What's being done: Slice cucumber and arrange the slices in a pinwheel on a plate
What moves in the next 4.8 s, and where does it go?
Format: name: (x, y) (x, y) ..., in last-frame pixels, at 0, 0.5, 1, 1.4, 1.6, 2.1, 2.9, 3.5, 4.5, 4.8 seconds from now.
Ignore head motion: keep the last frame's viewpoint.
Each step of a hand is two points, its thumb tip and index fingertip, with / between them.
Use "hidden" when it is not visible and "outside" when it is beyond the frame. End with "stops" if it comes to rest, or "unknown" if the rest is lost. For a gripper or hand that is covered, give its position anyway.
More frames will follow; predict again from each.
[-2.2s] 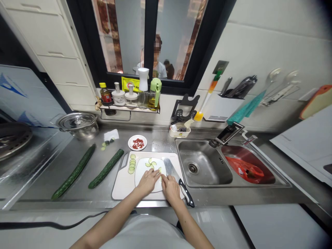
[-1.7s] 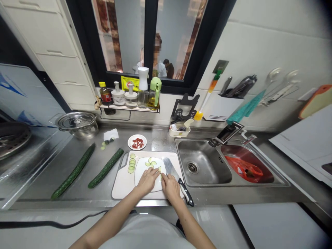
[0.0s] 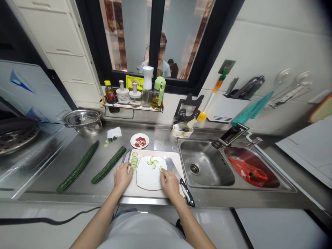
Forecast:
thin cucumber slice: (133, 168) (132, 169) (133, 167) (143, 164) (145, 163) (148, 155) (146, 153) (146, 153) (151, 159) (157, 164)
left hand: (131, 168)/(131, 164) (132, 169)/(131, 166) (132, 166)/(131, 163) (141, 163)/(141, 156) (144, 161)/(143, 155) (146, 152)/(149, 152) (150, 155)/(146, 147) (148, 156)/(145, 145) (151, 159)/(149, 154) (155, 169)/(155, 167)
right hand: (163, 174)/(161, 169) (147, 176)/(145, 174) (146, 173)/(144, 171) (147, 161)/(144, 157) (147, 159)/(146, 161) (150, 153)/(150, 155) (150, 155)/(149, 156) (151, 156)/(150, 158) (155, 159)/(155, 161) (161, 167)/(162, 167)

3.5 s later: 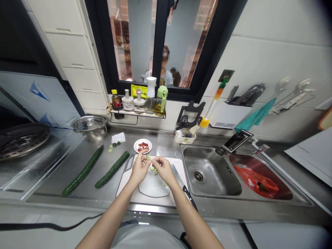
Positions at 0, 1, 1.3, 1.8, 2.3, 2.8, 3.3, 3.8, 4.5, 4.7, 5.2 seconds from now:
thin cucumber slice: (149, 158) (154, 164) (159, 169) (163, 176) (163, 176) stops
left hand: (150, 162)/(148, 150) (153, 164)/(151, 160) (157, 175)/(157, 173) (159, 178)/(160, 177) (160, 178)/(160, 177) (159, 180)/(164, 180) stops
right hand: (153, 161)/(153, 164) (158, 164)/(158, 166) (163, 173)/(164, 174) (167, 175)/(166, 177) (167, 175)/(166, 176) (172, 172)/(171, 173) (172, 175)/(172, 177) (169, 181)/(167, 182) (167, 182)/(166, 183) (168, 181)/(167, 182) (170, 179)/(168, 177)

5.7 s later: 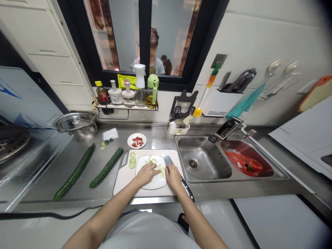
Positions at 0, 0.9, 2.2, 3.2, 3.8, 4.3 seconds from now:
left hand: (154, 172)/(161, 171) (153, 173)/(162, 171) (151, 169)/(159, 166) (130, 166)/(128, 162) stops
right hand: (168, 169)/(166, 168) (163, 167)/(159, 167) (170, 165)/(167, 162) (148, 173)/(144, 171) (148, 174)/(148, 170) (147, 174)/(148, 169)

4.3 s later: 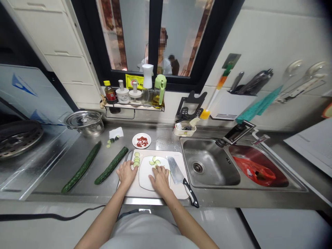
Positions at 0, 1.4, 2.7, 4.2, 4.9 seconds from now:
thin cucumber slice: (136, 164) (137, 161) (152, 154) (149, 151) (152, 160)
left hand: (136, 166)/(133, 163) (137, 161)/(135, 160) (147, 155)/(148, 160) (152, 154)/(149, 150) (153, 157)/(151, 155)
right hand: (151, 175)/(152, 170) (172, 160)/(170, 157) (154, 151)/(155, 153) (154, 156)/(153, 158) (155, 161)/(155, 161)

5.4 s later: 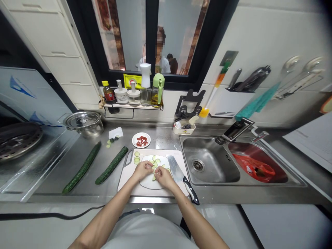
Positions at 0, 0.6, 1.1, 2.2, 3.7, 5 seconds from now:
thin cucumber slice: (154, 172) (153, 177) (153, 177) stops
left hand: (153, 170)/(152, 167) (149, 175)/(152, 171) (150, 175)/(153, 171) (150, 177)/(152, 173) (132, 166)/(132, 164) unknown
right hand: (157, 174)/(155, 173) (157, 179)/(154, 178) (156, 182)/(154, 180) (155, 183)/(154, 182) (173, 175)/(172, 179) (166, 172)/(164, 174)

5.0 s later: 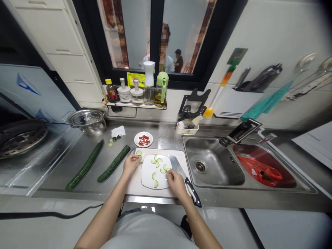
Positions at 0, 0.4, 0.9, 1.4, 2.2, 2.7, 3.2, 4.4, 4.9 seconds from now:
thin cucumber slice: hidden (147, 157) (151, 158) (152, 154) (153, 154) (149, 152) (148, 153) (154, 177) (153, 178)
right hand: (168, 173)/(166, 175) (163, 157)/(161, 157) (152, 154)/(152, 156) (154, 149)/(153, 151) (155, 152)/(155, 154) (156, 153)/(155, 155) (156, 153)/(156, 155) (157, 175)/(157, 176) (157, 175)/(157, 177)

